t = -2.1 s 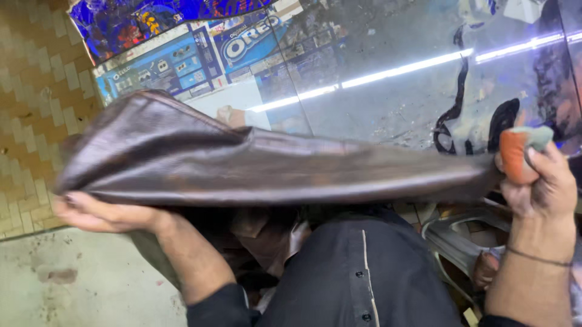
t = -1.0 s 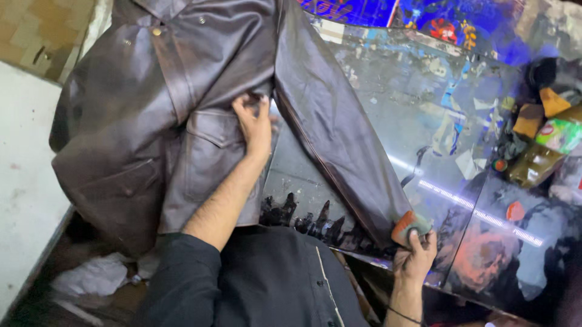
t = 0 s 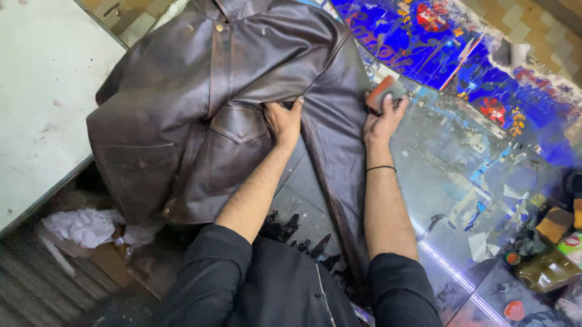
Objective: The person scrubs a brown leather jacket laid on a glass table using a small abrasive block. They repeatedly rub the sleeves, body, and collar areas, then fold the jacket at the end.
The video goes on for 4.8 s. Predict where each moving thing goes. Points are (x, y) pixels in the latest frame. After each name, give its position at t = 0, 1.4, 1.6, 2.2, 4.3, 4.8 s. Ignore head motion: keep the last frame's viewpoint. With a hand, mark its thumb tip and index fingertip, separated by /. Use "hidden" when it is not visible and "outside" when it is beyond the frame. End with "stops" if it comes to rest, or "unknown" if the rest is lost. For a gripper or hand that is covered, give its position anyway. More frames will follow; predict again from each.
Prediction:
brown leather jacket: (236, 95) (247, 123) (250, 120) (251, 125) hidden (242, 126)
orange and grey-green sponge block: (386, 94) (349, 97) (370, 92) (379, 109) (376, 148) (386, 186)
left hand: (303, 97)/(276, 95) (326, 129)/(317, 92) (326, 130)/(317, 93) (322, 129)/(323, 97) unknown
right hand: (386, 91)/(395, 83) (350, 101)/(349, 90) (352, 96)/(356, 89) (374, 123)/(370, 112) (380, 164)/(373, 155) (389, 197)/(390, 184)

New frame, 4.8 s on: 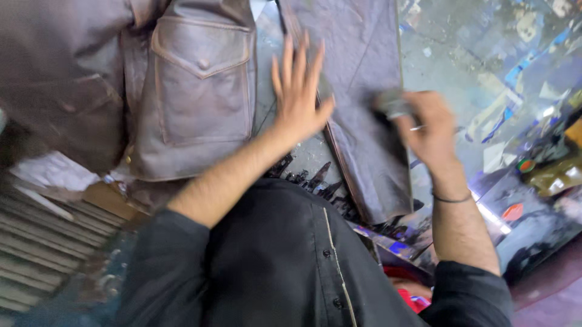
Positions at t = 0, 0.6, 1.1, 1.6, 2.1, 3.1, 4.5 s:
brown leather jacket: (186, 55) (203, 46) (197, 37) (197, 14) outside outside outside
orange and grey-green sponge block: (393, 104) (368, 56) (369, 159) (341, 160) (327, 145) (347, 167) hidden
left hand: (326, 98)/(315, 45) (321, 130)/(314, 88) (315, 129)/(307, 87) (310, 126)/(300, 81) (302, 84)/(349, 55) (284, 64)/(339, 20) (301, 135)/(355, 119)
right hand: (397, 118)/(398, 101) (365, 81)/(357, 60) (375, 157)/(356, 149) (354, 167)/(345, 151) (335, 155)/(350, 149) (338, 165)/(352, 159) unknown

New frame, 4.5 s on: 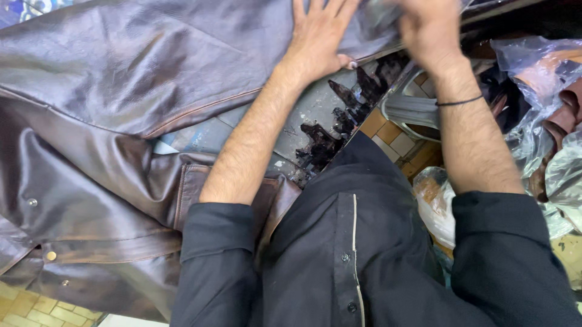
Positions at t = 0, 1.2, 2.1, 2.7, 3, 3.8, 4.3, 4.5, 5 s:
brown leather jacket: (127, 154) (132, 138) (139, 122) (162, 63) (196, 36) (172, 66) (162, 59) (160, 55) (173, 48)
orange and grey-green sponge block: hidden (412, 8) (409, 35) outside (399, 43) outside outside outside outside
left hand: (348, 65)/outside (377, 55)/outside (378, 54)/outside (372, 49)/outside (364, 61)/outside outside outside outside outside

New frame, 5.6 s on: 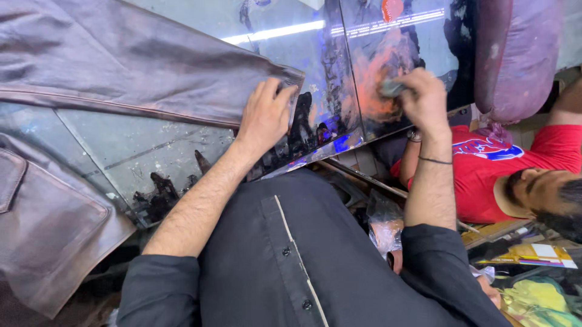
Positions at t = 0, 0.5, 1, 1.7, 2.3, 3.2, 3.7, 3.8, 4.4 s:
brown leather jacket: (77, 82) (35, 175) (27, 174) outside outside outside outside outside outside
orange and grey-green sponge block: (394, 87) (390, 87) (335, 99) (319, 116) (305, 96) (270, 106) (248, 117) (252, 118) (255, 114)
left hand: (288, 104)/(295, 85) (285, 103)/(285, 81) (292, 106)/(300, 86) (278, 125)/(285, 95) (249, 118)/(254, 99) (199, 137)/(174, 116) (186, 128)/(186, 120) (183, 126)/(188, 120) (191, 151)/(198, 148)
right hand: (402, 86)/(396, 74) (399, 92)/(401, 77) (340, 105)/(342, 93) (330, 111)/(323, 93) (314, 94)/(293, 82) (276, 100)/(260, 94) (254, 113)/(243, 112) (254, 114)/(246, 115) (262, 115)/(254, 120)

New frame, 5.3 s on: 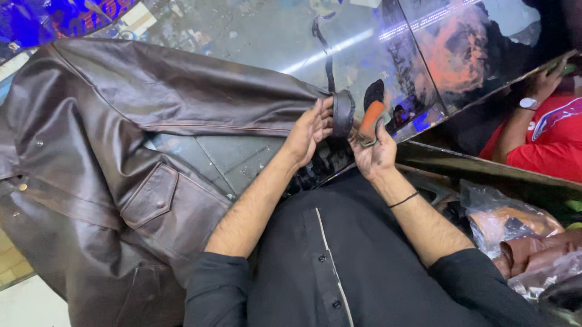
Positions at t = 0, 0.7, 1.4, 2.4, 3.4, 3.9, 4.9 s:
brown leather jacket: (118, 159) (143, 160) (158, 179) (179, 207) (172, 196) (177, 205) (168, 199)
orange and grey-green sponge block: (372, 122) (377, 124) (357, 134) (358, 80) (348, 100) stops
left hand: (318, 103)/(339, 101) (304, 93)/(334, 87) (290, 97)/(330, 83) (294, 101)/(334, 87) (297, 107)/(323, 89) (291, 104)/(327, 87) (291, 104)/(324, 89)
right hand: (384, 121)/(361, 115) (379, 130)/(382, 116) (362, 123)/(356, 111) (364, 93)/(348, 98) (365, 77)/(348, 83) (354, 102)/(343, 105) (367, 76)/(350, 83)

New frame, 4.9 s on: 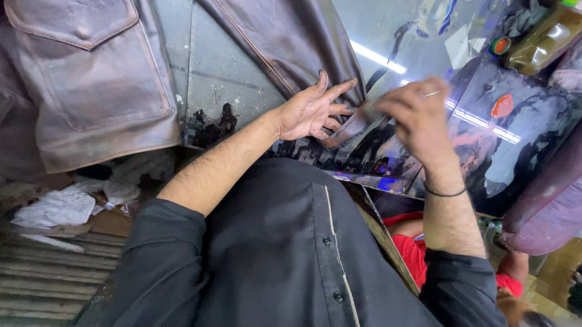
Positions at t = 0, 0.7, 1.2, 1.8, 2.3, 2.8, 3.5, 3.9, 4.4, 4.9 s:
brown leather jacket: (91, 59) (88, 16) (106, 21) (68, 21) (64, 19) (67, 6) outside outside outside outside
orange and grey-green sponge block: (375, 111) (410, 134) (365, 150) (368, 137) (327, 141) (375, 108) (347, 131) (384, 108) (351, 146) (321, 153)
left hand: (320, 72)/(355, 81) (327, 91)/(357, 75) (307, 120)/(316, 97) (333, 88)/(347, 90) (331, 67)/(351, 87) (326, 64)/(350, 87) (320, 67)/(346, 89) (323, 75)/(348, 87) (303, 117)/(314, 94) (320, 115)/(333, 100)
right hand: (403, 107)/(385, 100) (425, 135)/(402, 120) (372, 154)/(367, 134) (375, 144)/(378, 133) (340, 144)/(329, 134) (370, 119)/(356, 109) (348, 132)/(360, 132) (381, 116)/(395, 113) (362, 149)/(347, 131) (329, 157)/(329, 142)

